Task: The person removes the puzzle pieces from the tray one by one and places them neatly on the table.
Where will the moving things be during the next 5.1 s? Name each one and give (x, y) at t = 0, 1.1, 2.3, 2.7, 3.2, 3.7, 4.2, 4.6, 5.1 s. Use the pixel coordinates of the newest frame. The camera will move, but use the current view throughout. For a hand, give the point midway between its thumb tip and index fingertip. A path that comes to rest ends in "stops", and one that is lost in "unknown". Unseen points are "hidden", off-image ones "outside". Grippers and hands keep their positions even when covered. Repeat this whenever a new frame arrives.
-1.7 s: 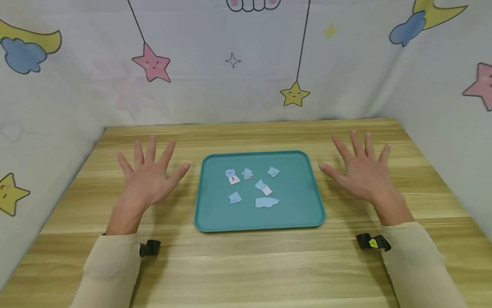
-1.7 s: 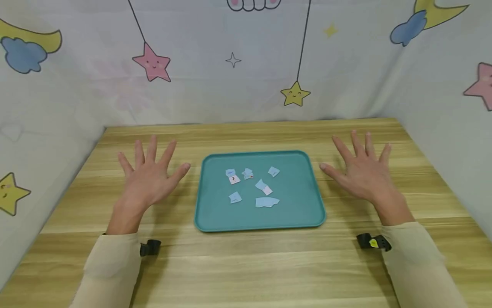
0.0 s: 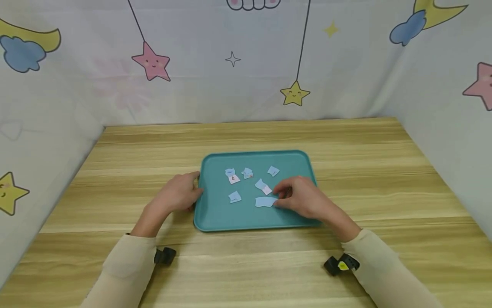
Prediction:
long light blue puzzle piece: (266, 201) (265, 201) (270, 197) (273, 194) (274, 188) (280, 181) (282, 176) (284, 172) (289, 168)
right hand: (270, 199) (269, 200) (273, 195) (275, 192) (278, 185) (282, 181) (283, 176) (287, 171) (292, 168)

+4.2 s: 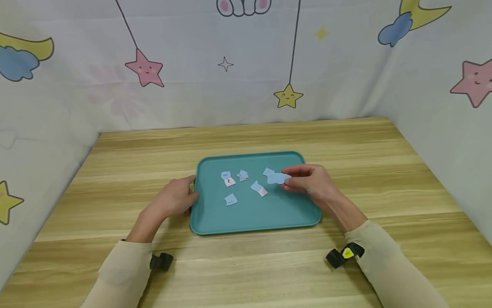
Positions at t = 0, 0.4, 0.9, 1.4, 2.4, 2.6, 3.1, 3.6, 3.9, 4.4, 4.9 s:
long light blue puzzle piece: (278, 178) (280, 173) (285, 169) (291, 166) (304, 161) (307, 161) (314, 159) (320, 156) stops
teal plastic tray: (254, 192) (254, 192) (254, 193) (252, 195) (249, 199) stops
right hand: (279, 177) (282, 172) (287, 168) (293, 166) (305, 162) (308, 161) (314, 159) (320, 156) stops

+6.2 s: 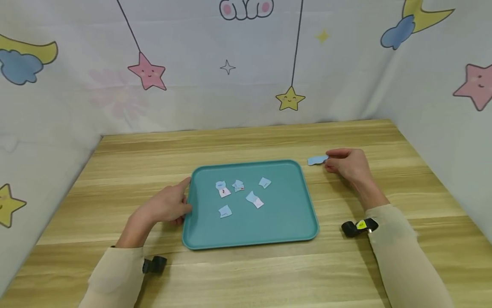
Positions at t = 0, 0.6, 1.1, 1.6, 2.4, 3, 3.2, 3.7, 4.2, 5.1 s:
right hand: (320, 157) (317, 154) (301, 155) (285, 165) (264, 188) (257, 195) (255, 195) stops

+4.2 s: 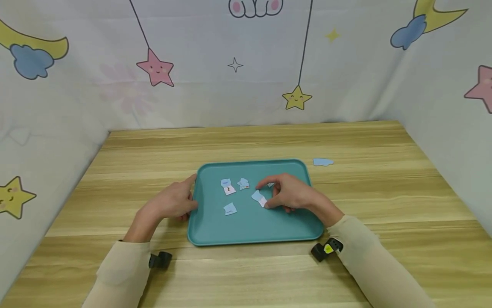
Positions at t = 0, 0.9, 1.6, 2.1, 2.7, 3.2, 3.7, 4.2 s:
blue and pink puzzle piece: (259, 198) (259, 197) (261, 196) (265, 191) (271, 185) (280, 178) (287, 173) (296, 168)
right hand: (257, 197) (257, 196) (258, 195) (263, 190) (269, 184) (277, 178) (285, 173) (294, 167)

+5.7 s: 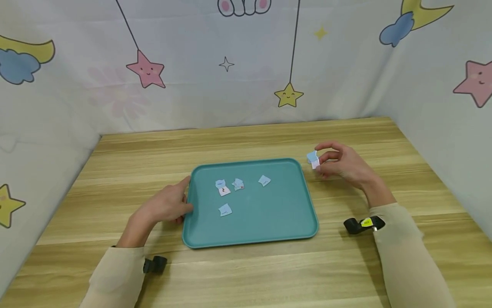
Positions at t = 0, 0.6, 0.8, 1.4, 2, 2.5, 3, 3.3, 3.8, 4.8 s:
blue and pink puzzle piece: (314, 159) (323, 157) (327, 156) (334, 156) (340, 157) stops
right hand: (310, 160) (320, 158) (324, 157) (330, 156) (335, 156) (335, 156) (336, 156) (335, 156) (335, 156) (334, 148)

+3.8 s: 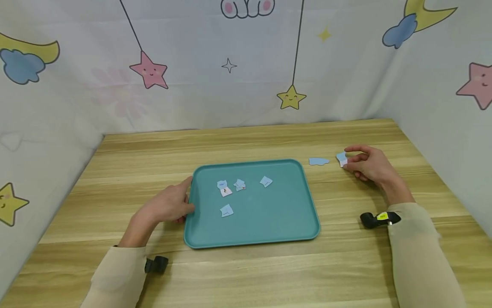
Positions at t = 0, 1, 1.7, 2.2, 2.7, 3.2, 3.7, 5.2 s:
right hand: (337, 157) (337, 150) (321, 150) (309, 156) (304, 159) (298, 161) (286, 169) (265, 179)

